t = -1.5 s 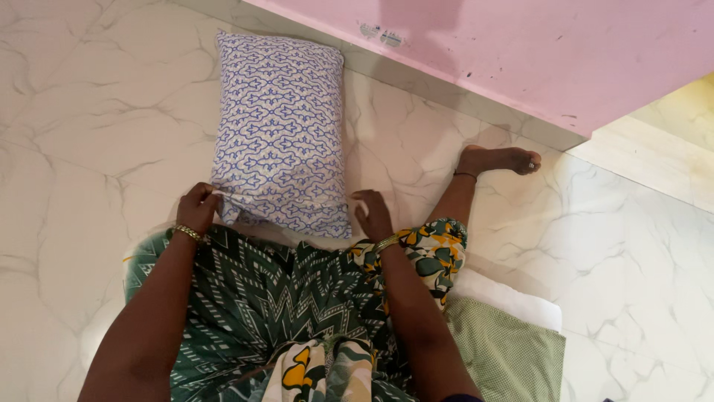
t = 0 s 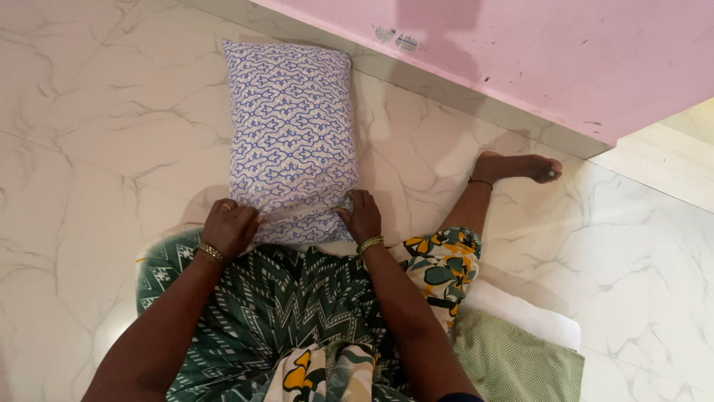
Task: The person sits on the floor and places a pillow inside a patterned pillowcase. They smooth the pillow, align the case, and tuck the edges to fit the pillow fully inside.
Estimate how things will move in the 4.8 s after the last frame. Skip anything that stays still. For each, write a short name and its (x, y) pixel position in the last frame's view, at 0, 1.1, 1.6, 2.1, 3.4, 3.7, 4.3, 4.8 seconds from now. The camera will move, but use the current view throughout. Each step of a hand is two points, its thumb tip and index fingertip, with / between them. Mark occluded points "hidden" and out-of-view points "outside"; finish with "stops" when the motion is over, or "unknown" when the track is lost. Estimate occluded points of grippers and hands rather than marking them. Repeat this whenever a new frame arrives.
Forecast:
left hand: (260, 219)/(254, 216) (265, 220)/(266, 209) (260, 209)/(254, 199) (275, 221)/(268, 209) (269, 210)/(258, 197) (270, 207)/(260, 198) (283, 218)/(276, 216) (281, 207)/(277, 208)
right hand: (336, 211)/(349, 195) (371, 198)/(368, 191) (347, 212)/(350, 196) (365, 199)/(369, 191) (371, 205)/(371, 195) (385, 212)/(385, 210) (339, 239)/(336, 228) (289, 236)/(285, 227)

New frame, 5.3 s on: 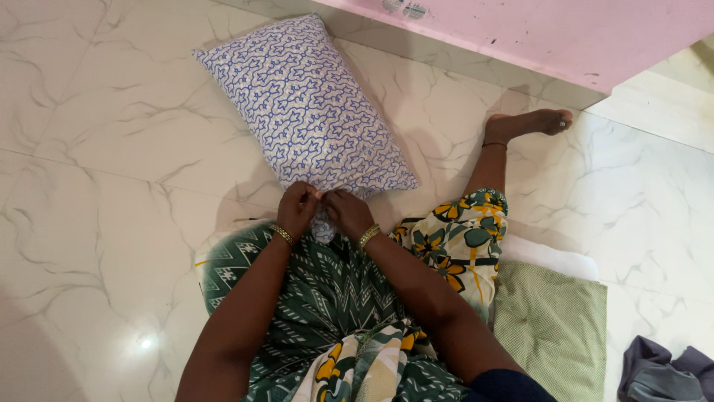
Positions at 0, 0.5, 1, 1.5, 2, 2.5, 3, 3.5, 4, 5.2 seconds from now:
pillow in blue and white patterned pillowcase: (305, 115) (304, 115) (301, 128) (310, 133) (303, 131) (296, 119) (299, 128) (289, 151) (291, 164) (324, 159)
left hand: (318, 193)/(314, 194) (327, 208)/(321, 207) (331, 227)/(327, 222) (329, 244)/(328, 233) (330, 250)/(329, 239) (346, 180)/(348, 153) (337, 187)/(331, 145) (337, 178)/(310, 145) (307, 199)/(280, 165) (280, 187)/(271, 168)
right hand: (327, 209)/(327, 199) (325, 202)/(318, 200) (407, 174)/(408, 158) (416, 193)/(426, 180) (347, 180)/(369, 161) (350, 194)/(366, 172) (351, 193)/(368, 170) (350, 173)/(362, 147) (342, 213)/(356, 186) (381, 203)/(394, 179)

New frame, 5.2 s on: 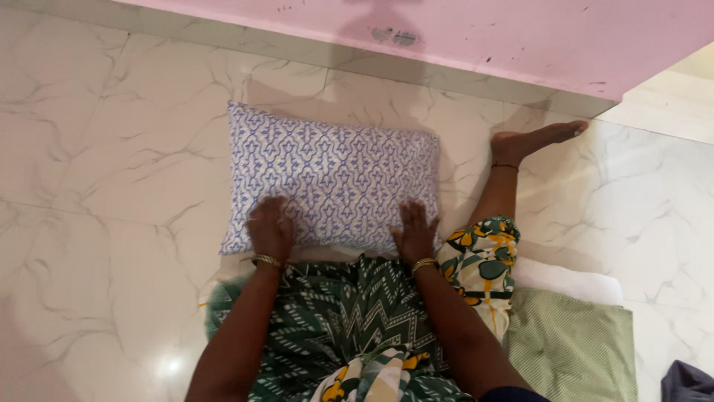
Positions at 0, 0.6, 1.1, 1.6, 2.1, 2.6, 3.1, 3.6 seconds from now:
left hand: (290, 217)/(281, 198) (274, 199)/(249, 184) (277, 192)/(254, 180) (280, 180)/(267, 158) (303, 150)/(290, 128) (289, 131)/(269, 124) (302, 133)/(284, 116) (370, 171)/(362, 144)
right hand: (392, 225)/(403, 201) (345, 205)/(356, 178) (344, 199)/(355, 174) (358, 229)/(367, 204) (356, 223)/(364, 200) (357, 222)/(364, 199) (357, 227)/(365, 203) (361, 222)/(366, 201)

